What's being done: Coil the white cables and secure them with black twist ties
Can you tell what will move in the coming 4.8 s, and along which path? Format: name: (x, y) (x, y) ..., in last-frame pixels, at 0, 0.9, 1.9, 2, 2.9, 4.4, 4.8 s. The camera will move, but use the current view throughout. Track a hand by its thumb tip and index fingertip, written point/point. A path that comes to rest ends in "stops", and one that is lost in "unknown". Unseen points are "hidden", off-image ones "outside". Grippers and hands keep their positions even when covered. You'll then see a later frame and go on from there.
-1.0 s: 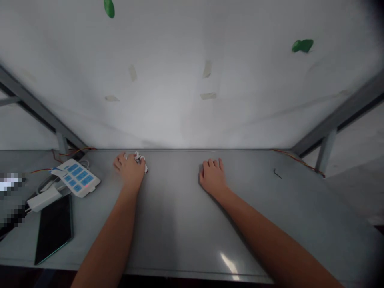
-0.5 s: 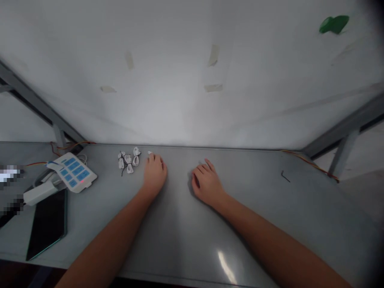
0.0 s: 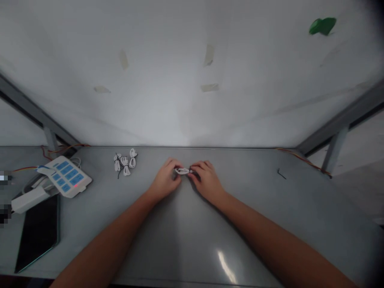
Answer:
white cable: (182, 170) (186, 173) (188, 174) (189, 171) (186, 173) (174, 164) (188, 176)
black twist tie: hidden (182, 175) (188, 176) (188, 176) (187, 175) (201, 176) (232, 209)
left hand: (178, 174)/(183, 170) (184, 174)/(190, 170) (185, 168)/(185, 165) (182, 167)/(181, 159) (189, 172)/(190, 172) (174, 165)/(177, 162) (183, 168)/(187, 172)
right hand: (190, 173)/(188, 170) (190, 172)/(187, 175) (196, 172)/(189, 175) (197, 172)/(190, 174) (193, 170)/(193, 173) (208, 165)/(211, 170) (218, 167)/(217, 170)

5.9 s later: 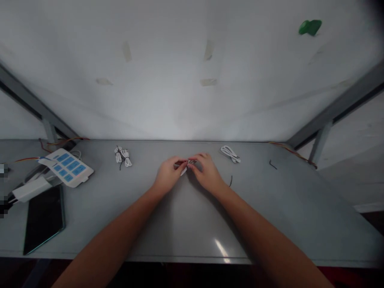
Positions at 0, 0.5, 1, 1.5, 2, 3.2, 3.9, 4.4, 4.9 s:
white cable: (185, 167) (184, 166) (187, 174) (186, 169) (192, 173) (188, 162) (187, 160) (182, 169) (174, 170)
black twist tie: (159, 157) (186, 165) (188, 168) (189, 166) hidden (190, 165) (193, 164) (191, 169) (222, 178)
left hand: (187, 163)/(188, 163) (186, 163)/(186, 164) (185, 165)/(187, 167) (184, 164)/(186, 168) (189, 168)/(192, 171) (193, 165)/(193, 162) (190, 164)/(187, 154) (187, 158)/(186, 158) (181, 161)/(184, 161)
right hand: (189, 164)/(187, 162) (190, 165)/(188, 168) (192, 166)/(190, 169) (195, 166)/(193, 168) (197, 166)/(195, 167) (190, 162)/(190, 163) (195, 164)/(194, 166) (195, 169)/(191, 172) (235, 178)/(233, 179)

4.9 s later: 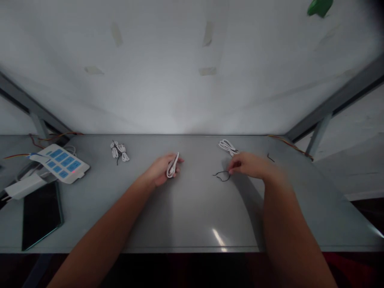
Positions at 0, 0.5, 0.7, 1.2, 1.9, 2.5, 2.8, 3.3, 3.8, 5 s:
white cable: (173, 165) (188, 167) (201, 155) (223, 145) (227, 146) stops
white cable: (124, 153) (124, 153) (124, 153) (141, 143) (165, 144) (191, 159) (193, 160) (190, 165) (189, 160) (177, 155)
black twist tie: (221, 172) (231, 168) stops
black twist tie: (124, 153) (124, 153) (124, 153) (140, 150) (165, 144) (191, 159) (195, 159) (194, 161) (194, 160) (236, 172)
left hand: (179, 155)/(182, 155) (193, 171)/(188, 159) (156, 147)/(151, 145) (140, 153)/(140, 146) (164, 146)/(160, 138) (192, 163)/(191, 155) (190, 161)/(188, 157) (200, 178)/(195, 154) (185, 157)/(187, 158) (175, 152)/(175, 154)
right hand: (233, 171)/(231, 172) (192, 169)/(184, 168) (207, 157)/(206, 161) (229, 150)/(230, 147) (209, 151)/(207, 153) (191, 159)/(195, 161) (196, 158)/(198, 162) (194, 161)/(198, 164) (197, 162)/(195, 165) (226, 167)/(233, 168)

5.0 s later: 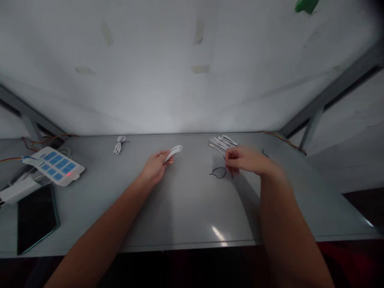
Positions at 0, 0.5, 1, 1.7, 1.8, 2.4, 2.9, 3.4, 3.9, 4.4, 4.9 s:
white cable: (173, 154) (182, 167) (215, 144) stops
white cable: (119, 145) (119, 145) (122, 142) (182, 161) (182, 162) (180, 158) (184, 165) (189, 156) (183, 152) (186, 158) (181, 162)
black twist tie: (229, 168) (239, 182) stops
black twist tie: (122, 142) (122, 142) (126, 142) hidden hidden hidden hidden (191, 160) (189, 159) (187, 159) (185, 158)
left hand: (171, 151)/(171, 153) (187, 159)/(185, 163) (124, 149)/(124, 147) (181, 165)/(189, 162) (181, 165)/(189, 162) (186, 161)/(187, 154) (187, 157)/(190, 161) (192, 165)/(191, 157) (174, 147)/(178, 143) (191, 164)/(191, 155) (180, 152)/(181, 156)
right hand: (221, 164)/(229, 165) (182, 175)/(180, 167) (219, 150)/(222, 145) (189, 157)/(191, 159) (189, 158)/(191, 159) (188, 161)/(192, 165) (191, 163)/(188, 167) (191, 157)/(195, 160) (192, 157)/(190, 161) (189, 158)/(191, 161) (195, 159)/(192, 162)

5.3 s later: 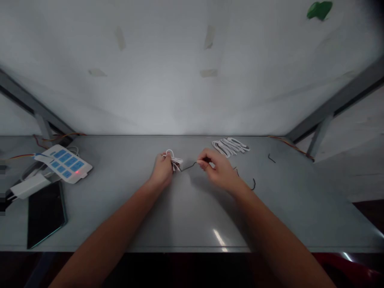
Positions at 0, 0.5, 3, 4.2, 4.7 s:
white cable: (174, 161) (178, 159) (155, 159) (180, 147) (184, 155)
black twist tie: (189, 166) (218, 173) (238, 162) stops
left hand: (172, 152)/(169, 153) (181, 154)/(178, 153) (93, 136)/(100, 132) (111, 129)/(111, 131) (167, 152)/(168, 152)
right hand: (200, 160)/(201, 164) (220, 158)/(221, 160) (197, 154)/(195, 163) (274, 139)/(276, 142) (200, 153)/(199, 152)

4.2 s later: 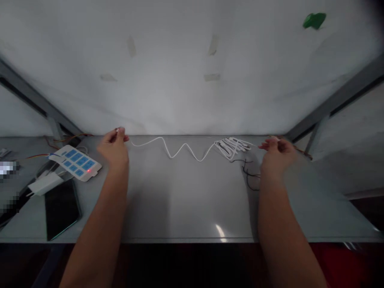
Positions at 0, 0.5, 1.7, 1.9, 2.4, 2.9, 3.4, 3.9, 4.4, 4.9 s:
white cable: (185, 146) (189, 154) (187, 156) (183, 159) (191, 168) (189, 165) (192, 162) (187, 157) (187, 158) (197, 162)
black twist tie: (240, 161) (240, 161) (240, 161) (240, 161) (240, 161) (240, 161) (240, 161) (240, 161) (239, 158) (197, 151)
left hand: (121, 130)/(120, 131) (173, 151)/(174, 151) unknown
right hand: (274, 138)/(276, 142) (205, 152)/(203, 151) (211, 146)/(212, 150) (210, 149)/(215, 153) (186, 171)/(186, 164) (193, 154)/(193, 160) (197, 152)/(192, 158) (245, 155)/(247, 152) (238, 160)/(237, 161) (199, 154)/(201, 154)

